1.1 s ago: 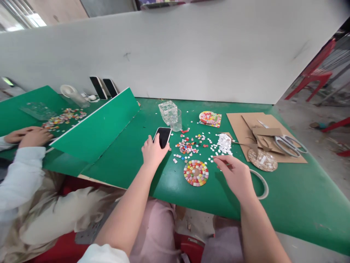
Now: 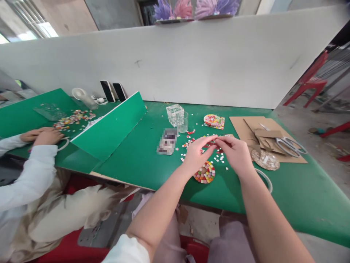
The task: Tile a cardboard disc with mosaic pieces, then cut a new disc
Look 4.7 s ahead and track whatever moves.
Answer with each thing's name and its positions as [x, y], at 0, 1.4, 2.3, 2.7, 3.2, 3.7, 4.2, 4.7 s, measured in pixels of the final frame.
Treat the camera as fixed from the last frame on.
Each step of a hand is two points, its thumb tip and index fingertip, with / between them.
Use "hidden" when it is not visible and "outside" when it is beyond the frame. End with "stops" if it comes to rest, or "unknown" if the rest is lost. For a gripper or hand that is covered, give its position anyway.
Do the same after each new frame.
yellow mosaic tile: [215, 140] [203, 151] stops
left hand: [215, 148]/[219, 138] [203, 154]/[204, 151] stops
right hand: [216, 142]/[212, 141] [203, 152]/[203, 154] stops

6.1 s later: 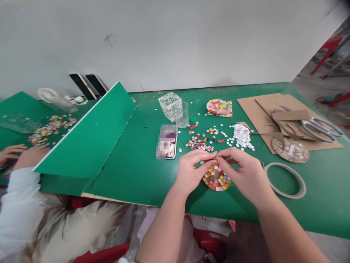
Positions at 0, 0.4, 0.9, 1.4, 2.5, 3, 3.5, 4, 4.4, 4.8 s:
yellow mosaic tile: [216, 155] [215, 155] [214, 156] [216, 155] [214, 155] [211, 153] [211, 155] [215, 156] [218, 160] [213, 168]
left hand: [217, 163]/[219, 156] [215, 161]/[216, 153] [215, 162]/[215, 154] [215, 162]/[217, 154] [215, 160]/[217, 153] [213, 156]/[213, 149] [213, 156]/[212, 153] [215, 158]/[214, 152] [216, 162]/[216, 162] [216, 178]/[216, 169]
right hand: [219, 158]/[216, 160] [220, 157]/[217, 160] [220, 159]/[216, 161] [220, 157]/[217, 160] [225, 154]/[223, 157] [232, 150]/[223, 150] [225, 147]/[219, 143] [220, 159]/[215, 156] [223, 161]/[221, 161] [229, 172]/[226, 170]

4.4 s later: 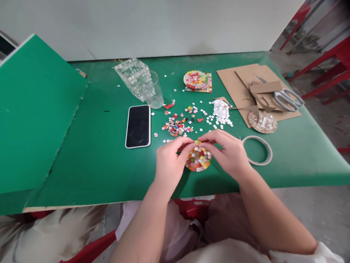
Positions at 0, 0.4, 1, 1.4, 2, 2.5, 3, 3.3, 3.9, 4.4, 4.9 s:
yellow mosaic tile: [197, 142] [192, 150] [199, 155] [200, 155] [202, 155] [204, 156] [200, 156] [201, 156] [204, 155] stops
left hand: [194, 144]/[195, 145] [196, 160]/[195, 151] [198, 160]/[198, 158] [198, 160]/[199, 158] [199, 160]/[200, 157] [198, 160]/[197, 162] [195, 159]/[194, 161] [198, 164]/[201, 159] [202, 161]/[204, 158] [198, 157]/[200, 161] [201, 160]/[199, 157]
right hand: [202, 142]/[200, 142] [209, 152]/[206, 151] [207, 156]/[203, 157] [208, 156]/[203, 157] [207, 155]/[203, 155] [208, 154]/[204, 156] [207, 155]/[205, 155] [207, 154]/[205, 155] stops

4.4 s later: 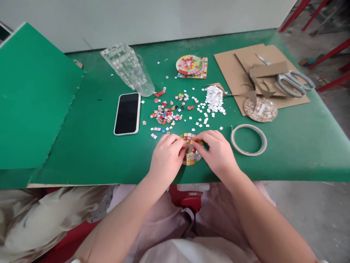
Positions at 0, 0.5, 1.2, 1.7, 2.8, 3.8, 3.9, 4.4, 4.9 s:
right hand: [194, 142]/[193, 141] [194, 144]/[194, 142] [192, 144]/[191, 143] [193, 144]/[191, 144] [191, 144]/[191, 147] [191, 146]/[191, 146] [190, 145]/[190, 146] [190, 145]/[189, 147] [191, 144]/[191, 149]

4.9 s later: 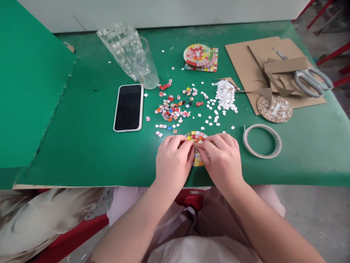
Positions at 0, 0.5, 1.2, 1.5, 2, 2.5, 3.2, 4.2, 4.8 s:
white tape roll: [262, 141] [262, 141] [262, 141] [262, 141] [262, 141] [262, 141] [262, 141] [266, 100] [238, 101]
cardboard disc partly tiled in colorful rings: [196, 148] [196, 148] [196, 148] [196, 148] [198, 148] [198, 155] stops
left hand: [192, 147]/[193, 146] [192, 146]/[190, 147] [189, 147]/[192, 144] [186, 152]/[196, 147] [195, 155]/[202, 146] [194, 169]/[199, 158] [186, 159]/[193, 150] [165, 84]/[170, 84] [170, 75]/[177, 76]
right hand: [201, 145]/[200, 149] [202, 145]/[200, 151] [213, 147]/[204, 141] [207, 151]/[195, 146] [224, 153]/[212, 143] [204, 166]/[209, 151] [199, 158]/[194, 149] [306, 68]/[285, 73] [269, 74]/[254, 78]

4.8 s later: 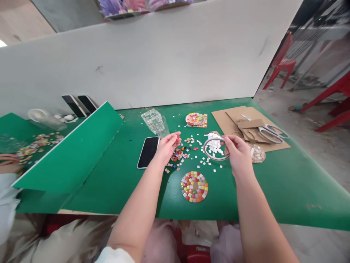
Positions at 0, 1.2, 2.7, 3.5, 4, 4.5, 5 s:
white tape roll: [217, 148] [211, 149] [208, 150] [209, 147] [208, 147] [208, 148] [199, 160]
red mosaic tile: hidden hidden hidden hidden [175, 157] [180, 147] [189, 156]
left hand: [176, 135]/[180, 134] [181, 150]/[182, 148] [173, 149]/[175, 150] [176, 161]/[176, 160] [175, 158]/[174, 161] [178, 148]/[181, 146] [189, 158]/[188, 153]
right hand: [225, 137]/[221, 137] [216, 142]/[211, 138] [209, 145]/[205, 141] [212, 143]/[209, 138] [212, 143]/[208, 139] [209, 144]/[207, 141] [197, 154]/[195, 156]

